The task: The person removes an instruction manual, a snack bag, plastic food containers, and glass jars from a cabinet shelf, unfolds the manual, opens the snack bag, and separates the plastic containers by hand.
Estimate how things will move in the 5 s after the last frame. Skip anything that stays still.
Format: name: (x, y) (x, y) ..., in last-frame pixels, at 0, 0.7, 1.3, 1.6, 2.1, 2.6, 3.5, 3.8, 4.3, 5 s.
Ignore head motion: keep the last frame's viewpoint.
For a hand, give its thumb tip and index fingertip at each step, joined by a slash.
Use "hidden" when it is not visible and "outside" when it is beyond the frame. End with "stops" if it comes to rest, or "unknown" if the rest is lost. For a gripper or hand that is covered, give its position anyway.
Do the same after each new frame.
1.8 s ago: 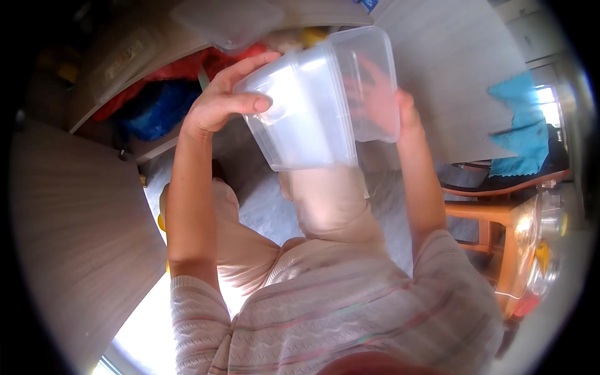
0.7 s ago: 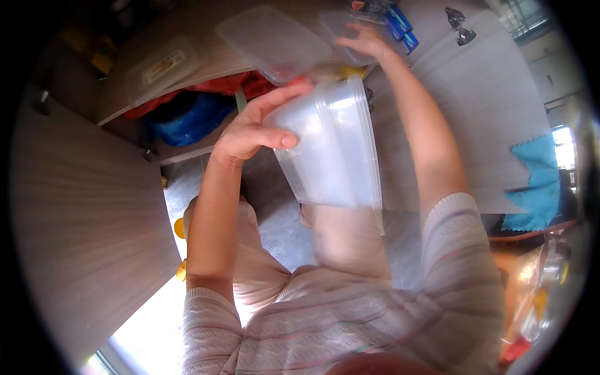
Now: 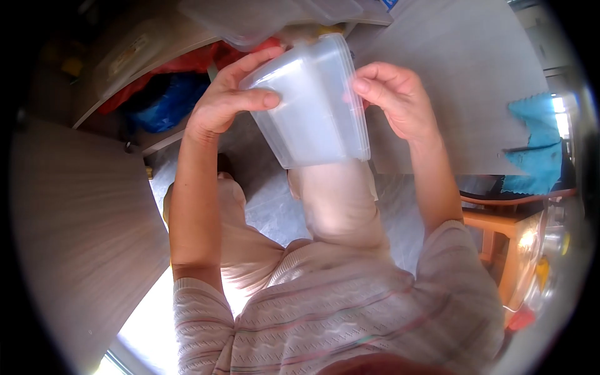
stack of clear plastic containers: (311, 105) (314, 111) (313, 113) (314, 112) (302, 132) (323, 119) (348, 123) (358, 125) (369, 133) (373, 133)
left hand: (277, 101)/(280, 55) (281, 111)/(286, 58) (281, 113)/(287, 59) (281, 113)/(289, 60) (309, 118)/(300, 51) (341, 132)/(332, 67) (351, 147)/(351, 81) (362, 155)/(365, 90) (371, 159)/(382, 107) (374, 157)/(383, 107)
right hand: (358, 83)/(350, 84) (364, 99)/(359, 100) (359, 104)/(355, 100) (359, 102)/(359, 101) (351, 140)/(357, 136) (364, 158)/(370, 154) (377, 167)/(376, 157) (384, 164)/(386, 156) (390, 159)/(404, 158) (393, 163)/(398, 156)

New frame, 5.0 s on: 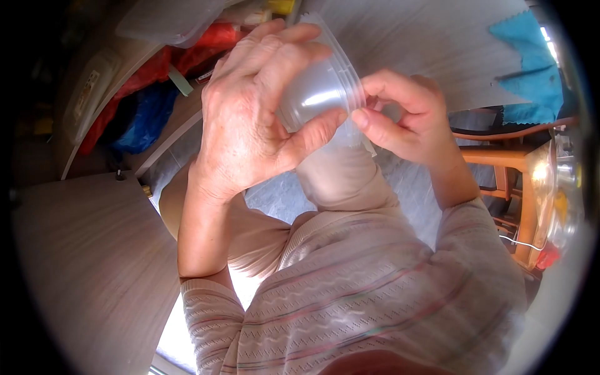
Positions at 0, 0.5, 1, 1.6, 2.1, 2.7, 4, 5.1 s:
stack of clear plastic containers: (319, 84) (308, 89) (237, 108) (238, 112) (233, 113) (227, 97) (78, 19) hidden
stack of clear labeled lids: (87, 92) (87, 92) (87, 92) (87, 92) (87, 92) (87, 92) (90, 102) (314, 213)
left hand: (329, 111)/(318, 52) (325, 107)/(313, 48) (259, 116)/(266, 25) (262, 115)/(262, 26) (262, 112)/(260, 25) (264, 103)/(265, 16) (78, 137)/(82, 133) (268, 192)/(262, 161)
right hand: (355, 112)/(357, 102) (347, 123)/(345, 97) (300, 123)/(294, 96) (305, 102)/(298, 89) (300, 107)/(291, 89) (292, 131)/(282, 107) (83, 72)/(72, 67) (347, 244)/(311, 189)

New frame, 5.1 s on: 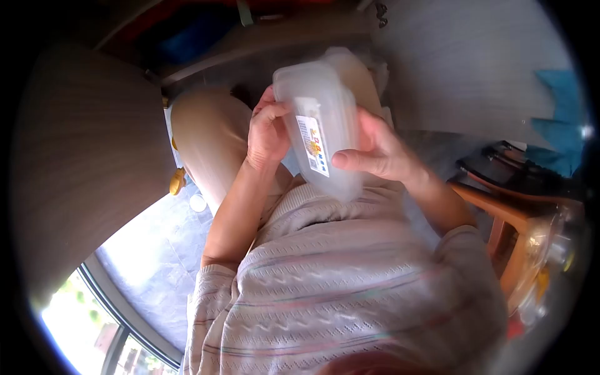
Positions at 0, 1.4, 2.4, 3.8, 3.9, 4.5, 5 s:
stack of clear labeled lids: (319, 129) (362, 155) (356, 156) (351, 155) (351, 154) (351, 153) (375, 152)
left hand: (286, 104)/(292, 79) (345, 143)/(341, 101) (332, 143)/(329, 109) (342, 170)/(330, 145) (342, 169)/(330, 144) (332, 176)/(327, 152) (371, 178)/(354, 145)
right hand: (338, 156)/(324, 106) (364, 117)/(325, 118) (351, 111)/(319, 121) (350, 134)/(321, 113) (354, 133)/(322, 114) (358, 119)/(324, 109) (371, 128)/(337, 107)

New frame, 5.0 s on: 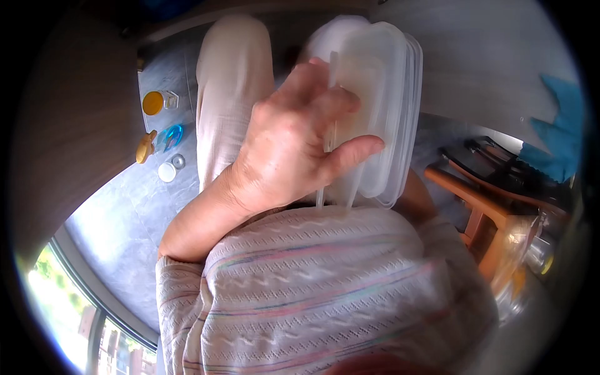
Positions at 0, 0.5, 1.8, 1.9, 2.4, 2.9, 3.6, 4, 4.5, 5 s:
stack of clear labeled lids: (373, 117) (363, 117) (354, 121) (351, 117) (352, 117) (356, 111) (332, 80) (309, 100) (251, 83) (232, 77)
single clear labeled lid: hidden hidden hidden hidden hidden hidden hidden hidden (339, 83) (349, 63)
left hand: (366, 148)/(350, 106) (333, 123)/(333, 109) (336, 130)/(333, 108) (334, 134)/(334, 107) (339, 139)/(342, 104) (356, 138)/(341, 94) (306, 166)/(320, 106) (267, 125)/(281, 99) (211, 93)/(233, 56) (191, 91)/(211, 58)
right hand: (369, 90)/(328, 64) (377, 91)/(328, 60) (349, 84)/(316, 71) (347, 87)/(317, 70) (359, 85)/(320, 69) (371, 84)/(324, 60) (372, 79)/(342, 34) (399, 95)/(346, 56) (369, 49)/(360, 59) (373, 45)/(378, 32)

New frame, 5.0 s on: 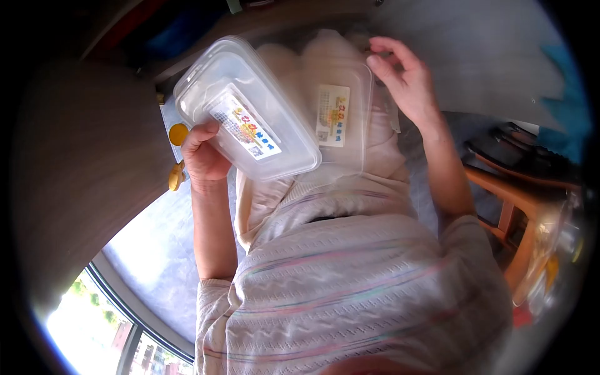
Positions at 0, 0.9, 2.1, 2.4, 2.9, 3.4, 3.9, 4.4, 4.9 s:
stack of clear labeled lids: (246, 112) (276, 115) (274, 134) (274, 135) (276, 125) (271, 131) stops
left hand: (210, 131)/(223, 97) (241, 124)/(243, 106) (241, 130)/(248, 109) (237, 134)/(246, 110) (242, 130)/(250, 106) (233, 136)/(246, 111) (228, 140)/(244, 114) (224, 140)/(249, 110) (232, 134)/(249, 107)
right hand: (370, 60)/(374, 45) (335, 118)/(333, 125) (322, 144)/(297, 132) (324, 140)/(301, 125) (317, 118)/(309, 83) (317, 132)/(304, 125) (317, 135)/(296, 122) (316, 131)/(303, 105) (322, 117)/(305, 95)

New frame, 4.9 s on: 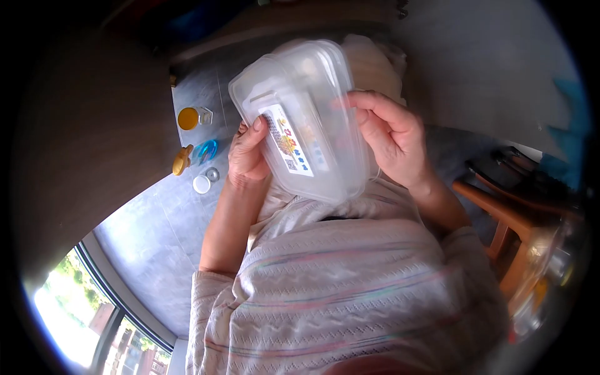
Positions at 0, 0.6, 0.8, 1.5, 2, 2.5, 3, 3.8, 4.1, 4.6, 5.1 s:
stack of clear labeled lids: (300, 124) (293, 120) (298, 119) (311, 117) (310, 119) (309, 125) (293, 123) (370, 122) (376, 131) (381, 134) (368, 48)
left hand: (259, 121)/(277, 98) (259, 122)/(278, 98) (269, 121)/(279, 98) (259, 118)/(258, 114) (261, 116)/(262, 113) (254, 118)/(257, 114) (257, 112)/(253, 102) (328, 110)/(314, 71) (353, 111)/(334, 75) (363, 125)/(365, 107) (349, 52)/(348, 38)
right hand: (355, 116)/(344, 93) (344, 122)/(334, 94) (342, 130)/(333, 113) (349, 140)/(348, 129) (343, 134)/(335, 121) (348, 118)/(337, 110) (335, 136)/(321, 109) (390, 125)/(418, 93) (396, 131)/(417, 104) (393, 142)/(406, 111) (416, 106)/(409, 90)

